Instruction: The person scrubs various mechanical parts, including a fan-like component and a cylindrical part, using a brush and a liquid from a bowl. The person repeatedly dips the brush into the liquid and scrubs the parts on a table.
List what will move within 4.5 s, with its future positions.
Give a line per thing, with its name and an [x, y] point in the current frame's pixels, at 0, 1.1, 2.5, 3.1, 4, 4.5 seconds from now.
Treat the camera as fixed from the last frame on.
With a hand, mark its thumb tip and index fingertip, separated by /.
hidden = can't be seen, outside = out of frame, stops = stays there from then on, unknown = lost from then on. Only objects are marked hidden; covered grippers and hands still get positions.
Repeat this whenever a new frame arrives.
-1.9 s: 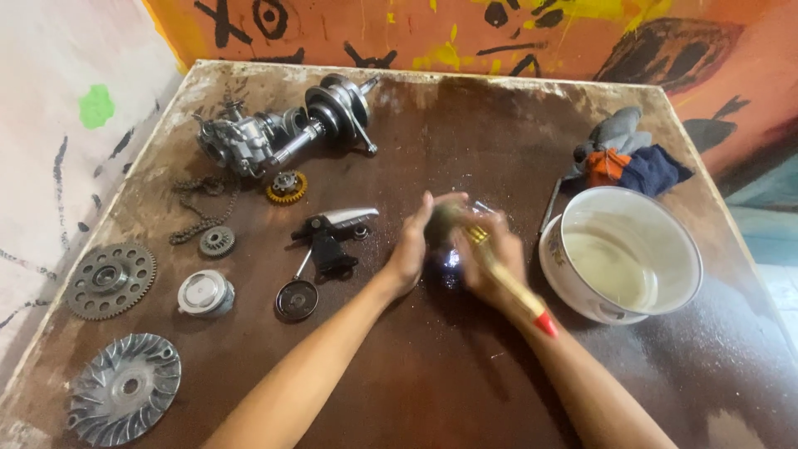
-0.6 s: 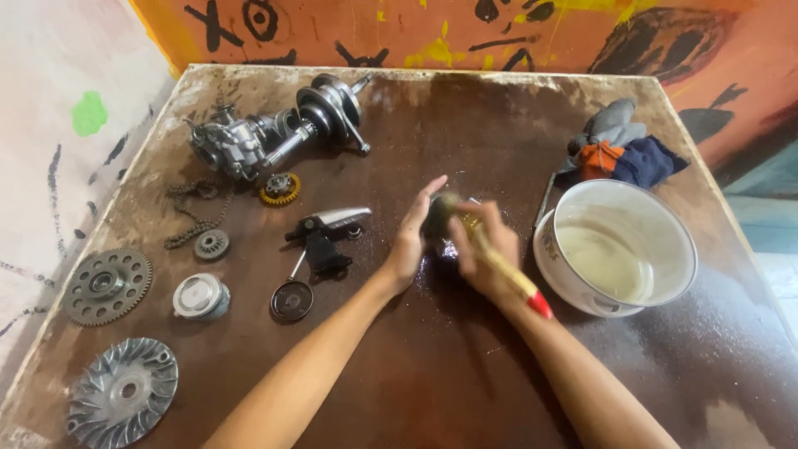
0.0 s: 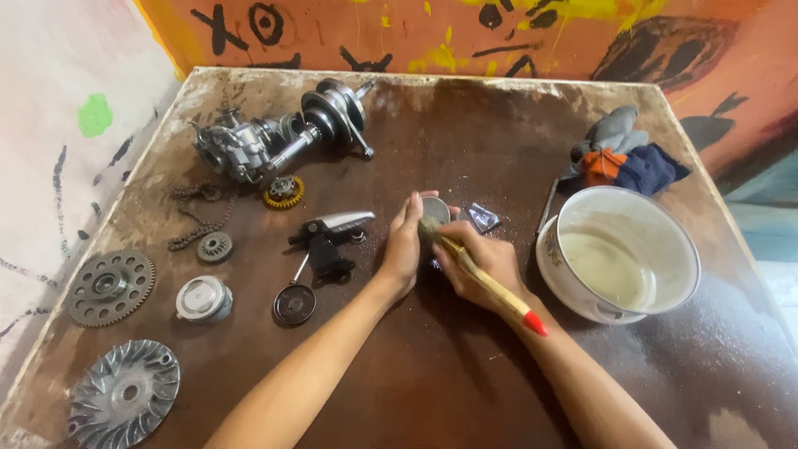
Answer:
wooden paintbrush with red tip: [484, 278] [496, 268] [508, 264] [498, 279] [504, 270] [494, 284]
left hand: [414, 192]/[444, 192] [415, 192]/[442, 198] [424, 198]/[438, 206] [421, 199]/[452, 200] [429, 199]/[454, 225] [416, 199]/[452, 211]
right hand: [436, 249]/[443, 231] [449, 230]/[455, 215] [463, 223]/[472, 208] [454, 244]/[457, 233] [455, 245]/[460, 227] [444, 258]/[449, 240]

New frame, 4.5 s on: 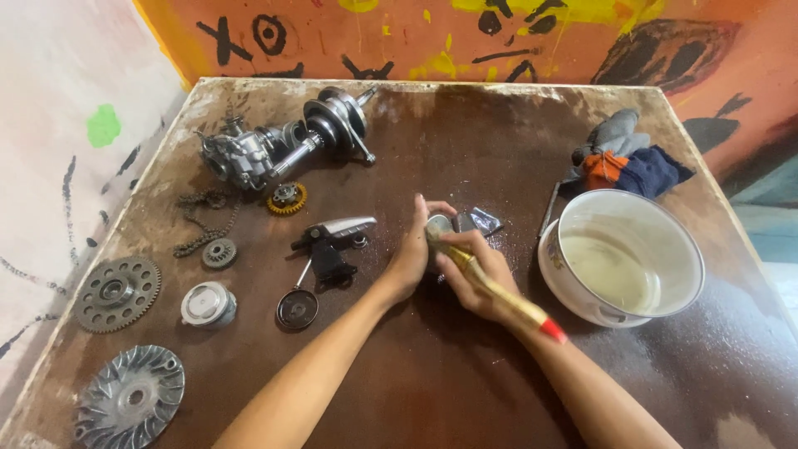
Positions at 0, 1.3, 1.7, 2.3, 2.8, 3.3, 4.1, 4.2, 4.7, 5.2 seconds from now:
wooden paintbrush with red tip: [493, 286] [499, 278] [502, 276] [504, 260] [503, 264] [505, 267] [505, 272] [512, 260] [510, 258] [508, 264]
left hand: [414, 202]/[450, 213] [411, 198]/[444, 198] [418, 205]/[454, 210] [418, 201]/[446, 238] [421, 202]/[457, 205] [426, 207]/[460, 205] [425, 208]/[454, 203] [432, 206]/[454, 205] [426, 201]/[458, 205] [424, 201]/[457, 206]
right hand: [442, 260]/[447, 242] [448, 247]/[449, 231] [452, 243]/[455, 228] [467, 222]/[476, 203] [463, 224]/[468, 208] [461, 232]/[468, 218] [464, 234]/[472, 225] [476, 220]/[483, 207] [472, 217]/[481, 202] [464, 228]/[469, 214]

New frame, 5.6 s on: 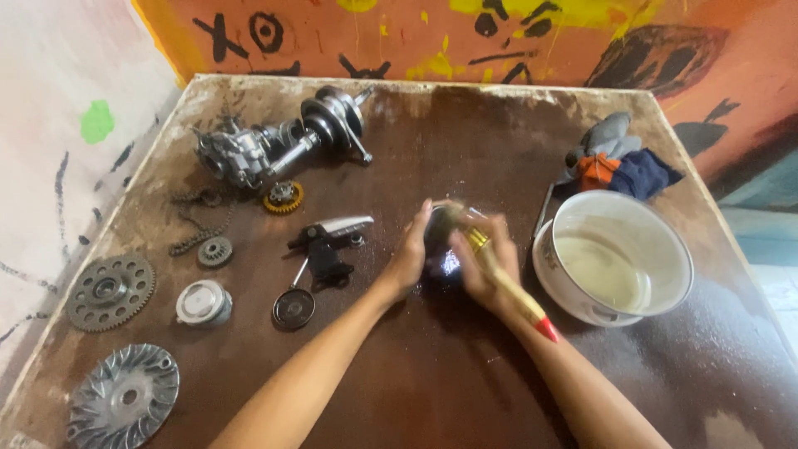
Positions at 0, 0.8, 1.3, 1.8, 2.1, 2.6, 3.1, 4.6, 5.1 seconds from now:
wooden paintbrush with red tip: [501, 274] [508, 273] [505, 264] [538, 260] [603, 245] [532, 235] [490, 272] [479, 278] [491, 272]
left hand: [427, 201]/[454, 231] [427, 203]/[460, 200] [427, 208]/[453, 196] [428, 202]/[457, 203] [442, 203]/[468, 209] [433, 200]/[460, 204] [420, 195]/[452, 198] stops
right hand: [458, 235]/[464, 220] [465, 235]/[472, 222] [466, 223]/[474, 208] [480, 233]/[487, 213] [599, 239]/[628, 258] [478, 212]/[480, 190] [446, 234]/[448, 218] [447, 234]/[452, 217] [454, 231]/[459, 214]

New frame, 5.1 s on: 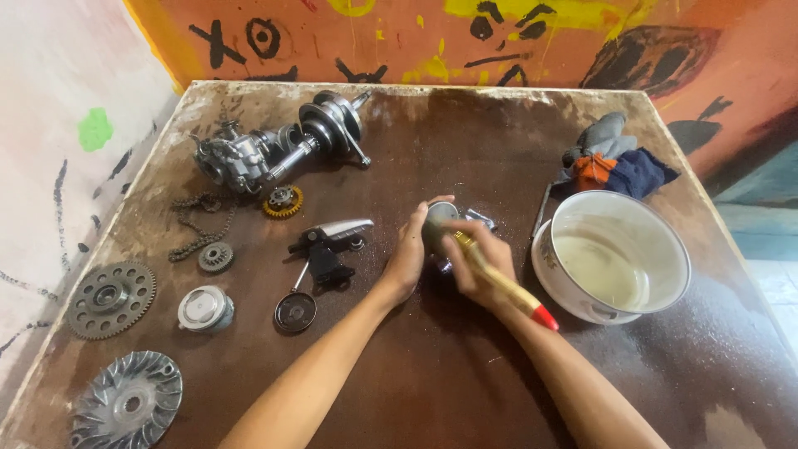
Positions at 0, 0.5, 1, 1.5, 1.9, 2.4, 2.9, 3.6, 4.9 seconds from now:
wooden paintbrush with red tip: [491, 273] [496, 267] [502, 260] [504, 259] [495, 271] [491, 272] [493, 276] [503, 262] [498, 262]

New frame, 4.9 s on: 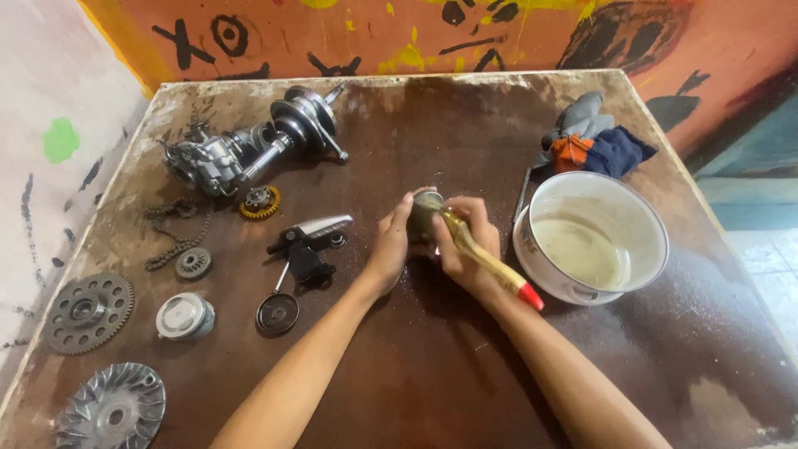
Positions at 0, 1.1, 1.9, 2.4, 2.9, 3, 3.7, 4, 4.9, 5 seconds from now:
wooden paintbrush with red tip: [480, 254] [558, 228] [475, 254] [477, 248] [478, 248] [470, 276] [474, 261] [479, 247] [468, 274] [471, 263]
small grey cylindrical metal part: [425, 211] [429, 219] [414, 219] stops
right hand: [433, 224]/[444, 211] [497, 209]/[510, 199] [425, 222]/[433, 214] [434, 217]/[441, 202] [436, 214]/[443, 201] [416, 251]/[422, 239] [431, 227]/[434, 219] [442, 206]/[452, 196] [420, 242]/[426, 232] [425, 230]/[429, 221]

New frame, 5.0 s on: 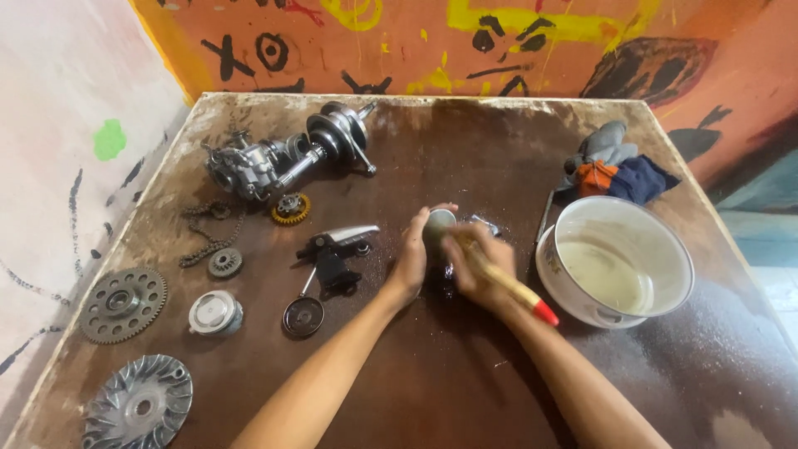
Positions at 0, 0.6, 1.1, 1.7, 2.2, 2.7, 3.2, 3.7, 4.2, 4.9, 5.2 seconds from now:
wooden paintbrush with red tip: [493, 273] [501, 261] [498, 270] [508, 258] [494, 268] [485, 279] [487, 284] [493, 268] [500, 253] [493, 271] [499, 262]
right hand: [448, 239]/[453, 231] [460, 221]/[468, 210] [452, 237]/[457, 229] [468, 220]/[471, 209] [449, 239]/[454, 227] [440, 250]/[444, 239] [439, 257]/[442, 242] [453, 230]/[458, 218] [463, 217]/[463, 204] [444, 245]/[447, 234] [448, 236]/[449, 222]

